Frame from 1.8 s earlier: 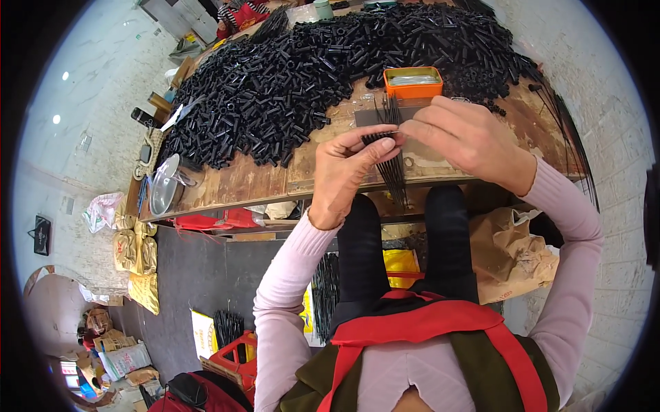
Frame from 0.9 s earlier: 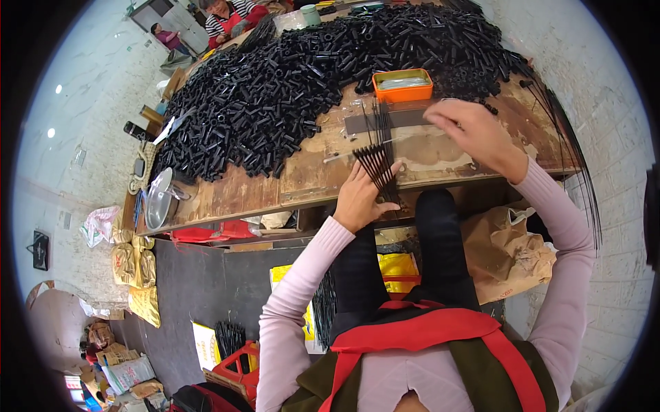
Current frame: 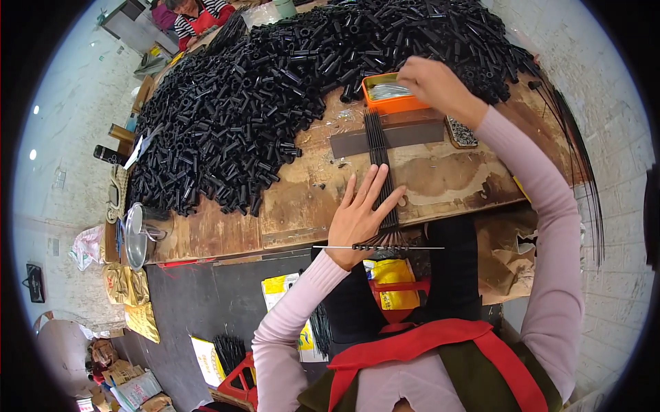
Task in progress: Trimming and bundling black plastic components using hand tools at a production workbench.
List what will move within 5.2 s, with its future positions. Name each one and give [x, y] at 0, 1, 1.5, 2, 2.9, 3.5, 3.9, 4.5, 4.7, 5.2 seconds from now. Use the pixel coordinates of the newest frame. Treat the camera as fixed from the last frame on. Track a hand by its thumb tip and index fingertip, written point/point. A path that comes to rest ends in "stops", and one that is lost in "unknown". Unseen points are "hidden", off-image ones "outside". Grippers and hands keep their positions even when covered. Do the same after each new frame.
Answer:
bundle of thin black ribs: [383, 185] hidden hidden [392, 227] [392, 243] [392, 244] [392, 246] [393, 219] [399, 173] [431, 273]
thin silver wire: [378, 247] hidden hidden [409, 341] [392, 375] [392, 375] [393, 375] hidden hidden hidden
thin silver wire: hidden hidden hidden [392, 85] [374, 128] [375, 127] [378, 128] hidden hidden hidden
right hand: [408, 86]/[402, 81] [399, 127]/[387, 120] [409, 118]/[409, 115] [402, 83]/[401, 80] [405, 124]/[390, 120] [388, 123]/[378, 117] [403, 120]/[397, 114] [398, 271]/[382, 257] [400, 232]/[384, 234] [475, 277]/[448, 233]

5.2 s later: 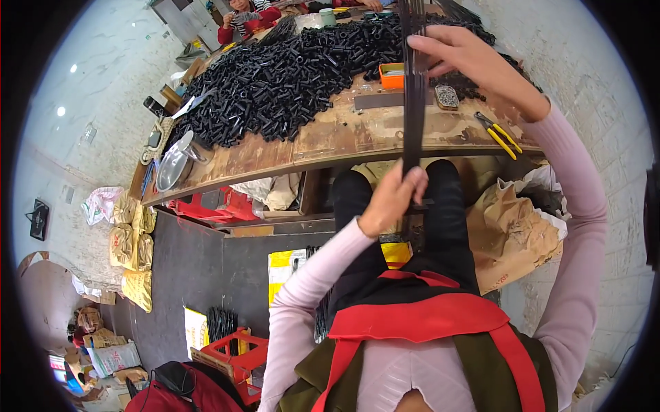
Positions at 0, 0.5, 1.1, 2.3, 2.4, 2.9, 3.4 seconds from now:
bundle of thin black ribs: [415, 113] [453, 115] [405, 189] [411, 175] [410, 177] [407, 179] [407, 214]
slim black plastic tube: hidden hidden hidden hidden [347, 81] [348, 78] [422, 131]
black plastic sleeve: hidden hidden hidden hidden hidden [345, 79] [413, 133]
left hand: [419, 171]/[419, 181] [403, 122]/[407, 82] [406, 260]/[410, 251] [331, 82]/[333, 80] [345, 89]/[350, 84] [344, 86]/[346, 84] [441, 146]/[442, 137]
right hand: [408, 46]/[406, 58] [420, 13]/[418, 39] [406, 198]/[400, 210] [403, 177]/[403, 175] [401, 177]/[401, 175] [398, 178]/[398, 176] [401, 182]/[387, 191]

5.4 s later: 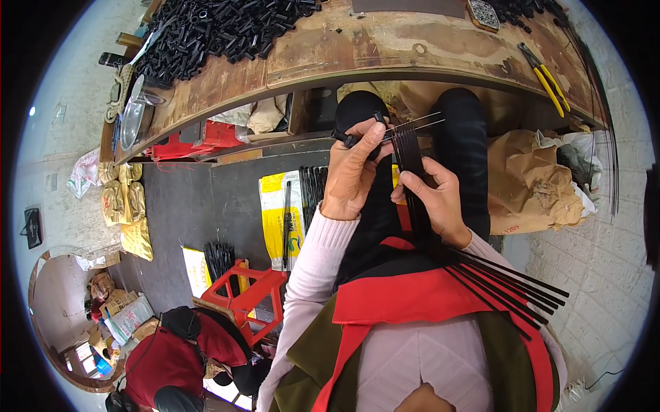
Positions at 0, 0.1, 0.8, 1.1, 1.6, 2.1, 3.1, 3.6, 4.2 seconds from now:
thin silver wire: [415, 129] [413, 128] [411, 130] [409, 132] [410, 134] [403, 135] [412, 134] [405, 134] [404, 132]
thin silver wire: [412, 122] [411, 121] [407, 124] [405, 125] [406, 128] [398, 128] [407, 129] [401, 127] [400, 126]
slim black plastic tube: [383, 125] [382, 124] [383, 126] [385, 128] [388, 129] [383, 129] [381, 99] [370, 93] [367, 93]
black plastic sleeve: [344, 138] [343, 140] [348, 152] [351, 153] [356, 155] [352, 155] [389, 120] [379, 114] [377, 108]
left hand: [377, 128]/[380, 124] [377, 130]/[380, 124] [383, 143]/[383, 122] [383, 144]/[387, 125] [378, 143]/[400, 136] [374, 144]/[390, 138] [389, 111]/[411, 103] [376, 114]/[381, 100] [382, 111]/[379, 97]
right hand: [403, 174]/[398, 172] [402, 174]/[398, 170] [408, 165]/[402, 157] [408, 166]/[398, 159] [410, 168]/[399, 162] [406, 166]/[395, 162] [407, 169]/[391, 150] [403, 167]/[387, 147] [403, 164]/[390, 142]

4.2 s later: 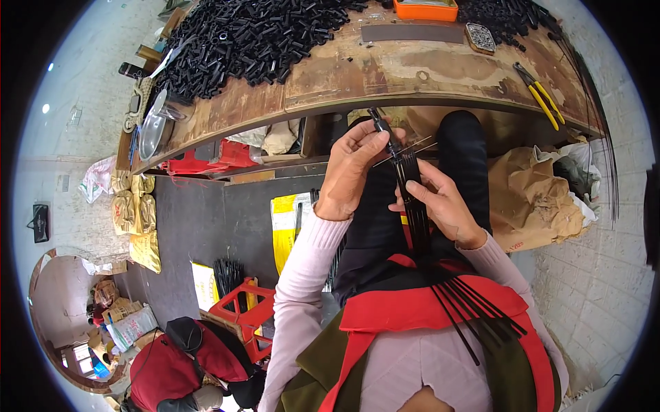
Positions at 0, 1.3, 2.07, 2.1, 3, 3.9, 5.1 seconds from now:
bundle of thin black ribs: [418, 227] [418, 228] [416, 228] [416, 228] [403, 197] [380, 193] [378, 194]
thin silver wire: [409, 153] [409, 152] [407, 152] [407, 152] [414, 146] [387, 138] [379, 141]
thin silver wire: [405, 148] [401, 148] [402, 148] [402, 149] [410, 139] [386, 133] [382, 136]
slim black plastic tube: [375, 118] [375, 121] [370, 122] [370, 122] [366, 113] [348, 101] [341, 108]
black plastic sleeve: [385, 132] [383, 134] [378, 139] [378, 139] [376, 134] [358, 125] [353, 134]
left hand: [389, 134]/[386, 122] [385, 141]/[377, 128] [385, 165]/[373, 163] [384, 165]/[373, 163] [380, 169]/[373, 150] [365, 150]/[366, 129] [364, 154]/[368, 129]
right hand: [408, 183]/[396, 163] [407, 181]/[394, 164] [405, 183]/[392, 164] [405, 183]/[391, 165] [401, 183]/[386, 162] [386, 173]/[381, 164] [389, 178]/[382, 168]

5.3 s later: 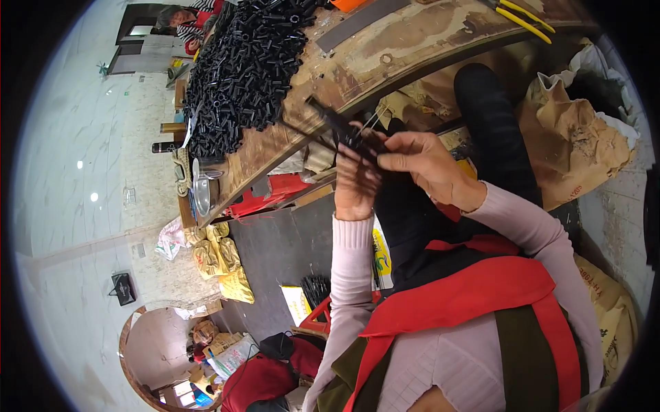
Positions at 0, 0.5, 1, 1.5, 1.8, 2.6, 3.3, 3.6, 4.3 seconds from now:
bundle of thin black ribs: [379, 170] [362, 190] [368, 183] [372, 177] [372, 174] [374, 174] [372, 176] [367, 177] [372, 179]
thin silver wire: [369, 124] [357, 135] [360, 129] [365, 124] [366, 126] [363, 124] [362, 122] [363, 129] [369, 132]
thin silver wire: [366, 121] [353, 134] [356, 126] [362, 123] [363, 124] [359, 121] [359, 120] [360, 127] [366, 130]
slim black plastic tube: [317, 106] [304, 113] [311, 109] [317, 104] [319, 104] [321, 100] [317, 102] [314, 105] [323, 113]
black plastic sleeve: [338, 125] [324, 129] [330, 125] [336, 120] [337, 119] [338, 115] [336, 117] [333, 121] [341, 128]
left hand: [343, 152]/[349, 130] [354, 155]/[343, 147] [358, 151]/[351, 140] [364, 143]/[359, 133] [365, 142]/[360, 130] [364, 140]/[362, 131] [364, 144]/[365, 132] [372, 142]/[363, 132] [378, 145]/[375, 138]
right hand: [381, 166]/[376, 153] [372, 167]/[369, 152] [377, 158]/[372, 147] [378, 153]/[371, 146] [377, 155]/[372, 149] [382, 149]/[381, 141] [377, 153]/[375, 144] [380, 158]/[376, 147] [384, 161]/[387, 153]

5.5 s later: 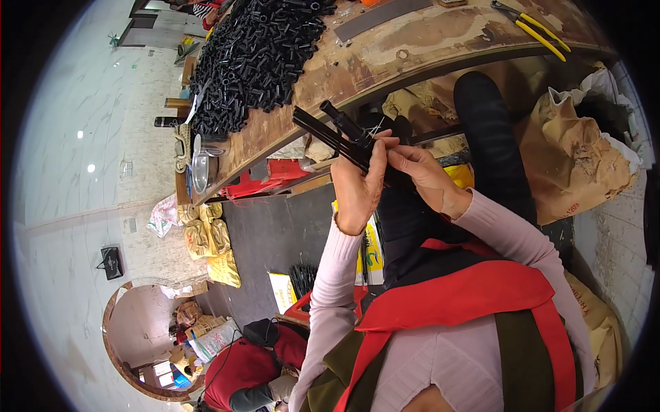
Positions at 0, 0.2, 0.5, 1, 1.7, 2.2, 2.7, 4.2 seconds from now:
bundle of thin black ribs: [375, 171] [388, 162] [379, 141] [383, 132] [396, 164] [405, 160] [398, 148] [400, 149]
thin silver wire: [373, 133] [381, 122] [389, 117] [400, 129] [417, 149] [422, 142] [415, 132] [416, 133]
thin silver wire: [371, 131] [379, 120] [389, 113] [399, 126] [416, 147] [421, 140] [414, 130] [414, 131]
slim black plastic tube: [330, 109] [339, 103] [346, 102] [355, 100] [376, 112] [390, 105] [383, 96] [388, 100]
black plastic sleeve: [348, 126] [357, 120] [365, 116] [371, 115] [389, 133] [401, 127] [394, 116] [397, 120]
yellow-handled pliers: [532, 28] [532, 28] [532, 28] [518, 26] [457, 163] [468, 149] [459, 133] [466, 153]
left hand: [382, 143]/[387, 139] [390, 136]/[396, 133] [395, 130]/[403, 133] [402, 126]/[400, 119] [421, 159]/[432, 143] [434, 158]/[437, 128] [419, 145]/[433, 127] [416, 146]/[428, 149]
right hand: [390, 154]/[377, 152] [397, 146]/[382, 142] [460, 126]/[457, 115] [517, 33]/[514, 35] [458, 173]/[442, 148] [476, 173]/[468, 141] [477, 148]/[465, 124] [459, 158]/[482, 182]

